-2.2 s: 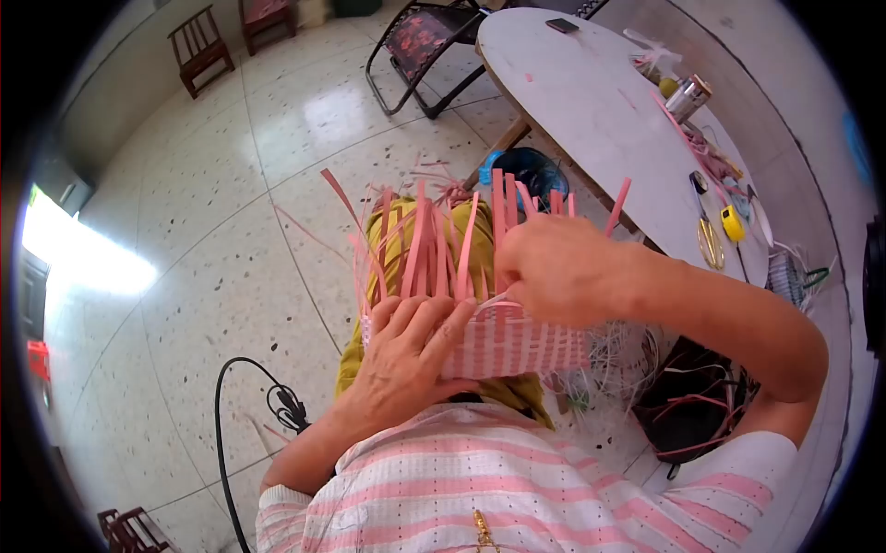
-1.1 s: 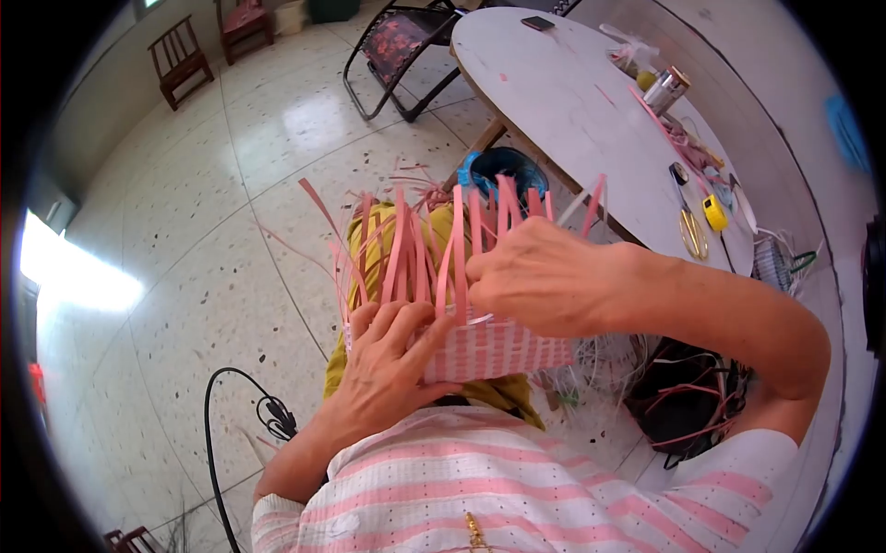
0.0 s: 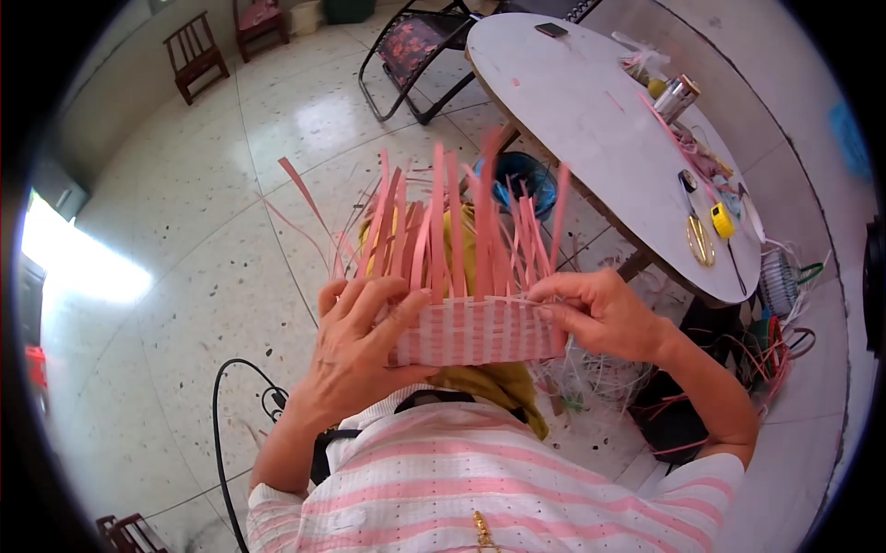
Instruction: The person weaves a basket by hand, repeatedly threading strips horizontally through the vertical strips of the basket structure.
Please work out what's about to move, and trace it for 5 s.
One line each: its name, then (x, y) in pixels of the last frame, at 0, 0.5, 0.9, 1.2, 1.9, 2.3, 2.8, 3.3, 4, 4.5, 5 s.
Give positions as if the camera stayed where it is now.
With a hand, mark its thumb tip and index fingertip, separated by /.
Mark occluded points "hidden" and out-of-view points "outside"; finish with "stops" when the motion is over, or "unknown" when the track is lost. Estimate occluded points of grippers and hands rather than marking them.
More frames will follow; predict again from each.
pink and white woven basket: (454, 324) (451, 325) (449, 335) (456, 340) (450, 344) (450, 345) (451, 342) (447, 342) (448, 344) (458, 345) (461, 350)
white weaving strip: (523, 301) (520, 318) (515, 343) (514, 366) (525, 365) stops
white weaving strip: hidden hidden hidden hidden (525, 337) (523, 338) (526, 338) (524, 327) (527, 337) (546, 343) (547, 340)
left hand: (423, 373)/(431, 296) (427, 389)/(439, 310) (483, 393)/(509, 318) (482, 388)/(503, 324) (482, 395)/(503, 336) (482, 394)/(503, 337) (478, 390)/(506, 329) (482, 395)/(507, 337) (480, 394)/(506, 333) (481, 393)/(518, 338) (484, 399)/(513, 347)
right hand: (544, 314)/(532, 312) (546, 334)/(523, 324) (540, 356)/(516, 344) (538, 375)/(527, 380) (540, 342)/(541, 331) (538, 341)/(535, 328) (534, 339)/(536, 326) (553, 315)/(540, 308) (549, 339)/(557, 338) (565, 344)/(560, 334) (568, 335)/(568, 340)

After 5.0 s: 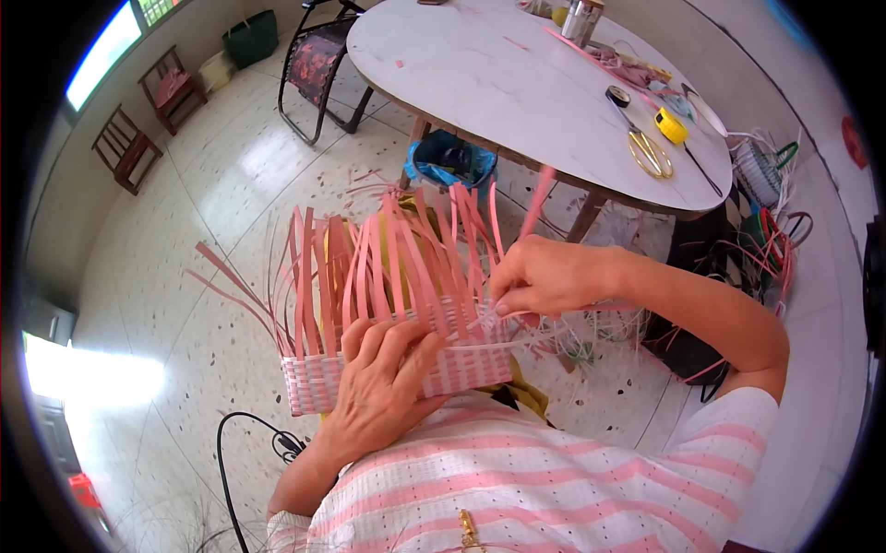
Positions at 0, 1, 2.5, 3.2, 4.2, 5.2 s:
white weaving strip: (485, 347) (485, 347) (485, 347) (464, 323) (452, 320) (490, 325)
white weaving strip: (487, 318) (522, 300) hidden hidden hidden hidden
left hand: (441, 397)/(442, 340) (434, 397)/(443, 337) (434, 385)/(435, 322) (438, 392)/(428, 325) (439, 399)/(427, 333) (452, 395)/(452, 327)
right hand: (508, 307)/(512, 311) (545, 298)/(539, 295) (490, 381)/(483, 308) (478, 326)/(473, 316) (475, 286)/(482, 287) (505, 332)/(503, 337)

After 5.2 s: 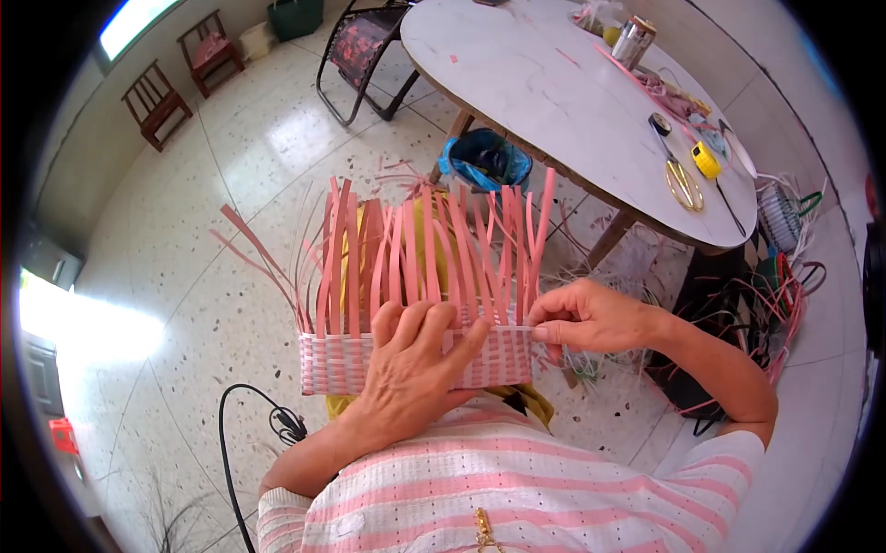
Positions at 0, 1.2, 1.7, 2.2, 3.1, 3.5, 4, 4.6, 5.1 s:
pink and white woven basket: (415, 344) (413, 349) (416, 348) (422, 351) (436, 350) (435, 347) (433, 348) (424, 342) (430, 252)
white weaving strip: (518, 329) (498, 314) (524, 325) (534, 323) (541, 313) (539, 318) hidden hidden (375, 291)
left hand: (471, 394)/(485, 327) (468, 400)/(485, 334) (468, 394)/(482, 332) (471, 398)/(486, 334) (483, 394)/(496, 328) (483, 387)/(496, 324) (483, 394)/(511, 336) (474, 380)/(491, 319) (425, 337)/(354, 244)
right hand: (535, 338)/(530, 343) (527, 296)/(532, 296) (544, 330)/(539, 335) (556, 314)/(553, 305) (527, 395)/(531, 319) (524, 391)/(529, 319) (517, 316)/(525, 308) (541, 302)/(561, 257) (501, 313)/(544, 196)

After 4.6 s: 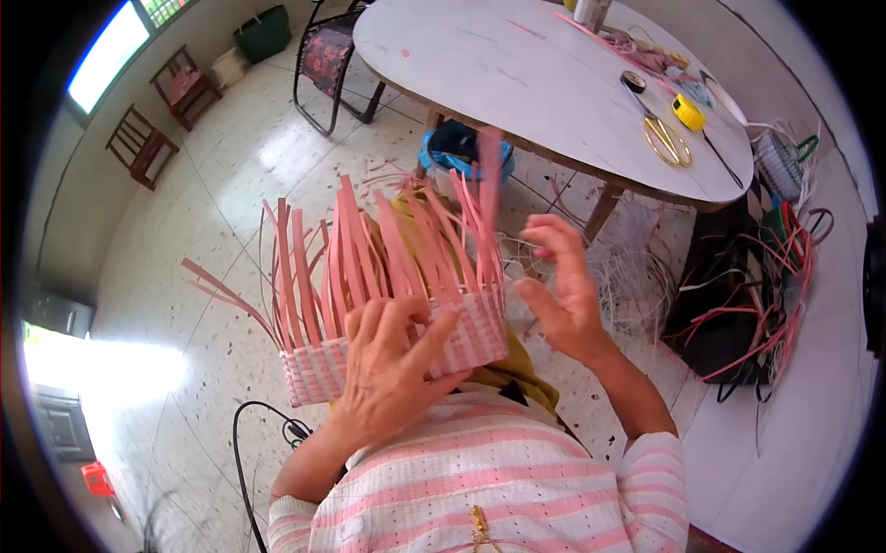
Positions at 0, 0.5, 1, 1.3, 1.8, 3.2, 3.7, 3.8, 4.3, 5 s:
pink and white woven basket: (393, 343) (373, 255) (363, 296) (340, 322) (353, 331) (379, 345) (368, 342) stops
white weaving strip: hidden (288, 308) (288, 308) (288, 308) (288, 308) (377, 338) (371, 319) (375, 311) (330, 306) (327, 309)
left hand: (453, 376)/(455, 313) (380, 340)/(288, 262) (355, 369)/(284, 304) (343, 388)/(285, 297) (348, 393)/(301, 314) (372, 401)/(315, 324) (371, 391)/(309, 318) (373, 394)/(313, 321) (378, 400)/(322, 333) (378, 399)/(314, 333)
right hand: (510, 288)/(526, 237) (463, 305)/(492, 176) (439, 336)/(424, 239) (413, 356)/(381, 262) (426, 365)/(390, 287) (438, 331)/(422, 271) (426, 300)/(422, 295) (425, 293)/(426, 288) (371, 263)/(363, 249) (383, 271)/(391, 270)

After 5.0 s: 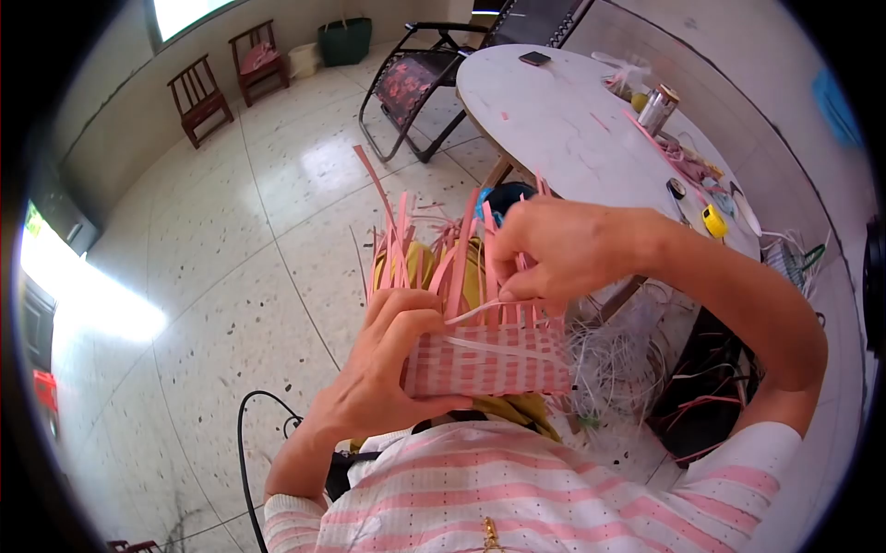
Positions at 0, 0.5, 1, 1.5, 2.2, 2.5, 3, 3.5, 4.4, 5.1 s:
pink and white woven basket: (482, 348) (483, 344) (492, 346) (501, 350) (489, 360) (494, 364) (493, 364) (492, 361) (508, 360) (505, 364)
white weaving strip: (482, 307) (553, 320) (552, 317) (559, 329) (527, 330) (517, 329) (533, 334) (547, 338) (551, 331) (566, 339)
left hand: (464, 400)/(449, 325) (452, 390)/(448, 324) (453, 400)/(464, 322) (468, 401)/(471, 327) (467, 412)/(474, 334) (472, 417)/(482, 339) (470, 409)/(480, 330) (468, 407)/(482, 336) (483, 411)/(503, 328) (481, 411)/(500, 331)
right hand: (513, 293)/(516, 294) (581, 330)/(576, 336) (563, 388)/(543, 308) (563, 402)/(547, 335) (546, 326)/(540, 318) (524, 316)/(521, 302) (529, 313)/(540, 306) (558, 341)/(561, 348) (562, 330)/(556, 326) (579, 342)/(571, 351)

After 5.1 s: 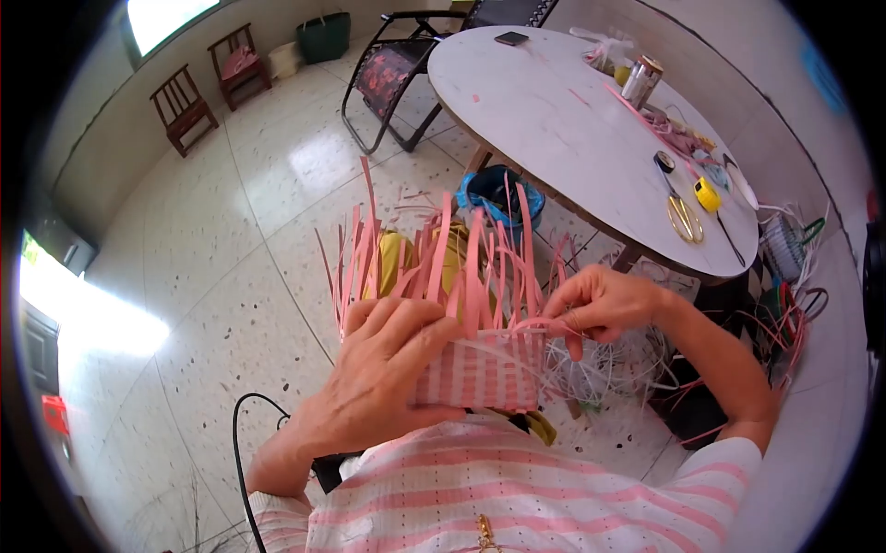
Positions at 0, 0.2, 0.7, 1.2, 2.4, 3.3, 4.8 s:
pink and white woven basket: (468, 359) (464, 354) (455, 356) (418, 342) (411, 347) (420, 348) (452, 351)
white weaving strip: (533, 330) (544, 337) hidden hidden (411, 302) (461, 314) (466, 298)
left hand: (448, 409)/(458, 326) (451, 399)/(455, 319) (453, 402)/(455, 325) (419, 387)/(379, 299) (417, 395)/(379, 313) (414, 388)/(388, 309) (443, 408)/(448, 315)
right hand: (554, 332)/(547, 341) (566, 348)/(561, 351) (502, 400)/(490, 321) (491, 350)/(486, 304) (420, 274)/(424, 264) (488, 311)/(503, 324) (482, 274)/(481, 270)

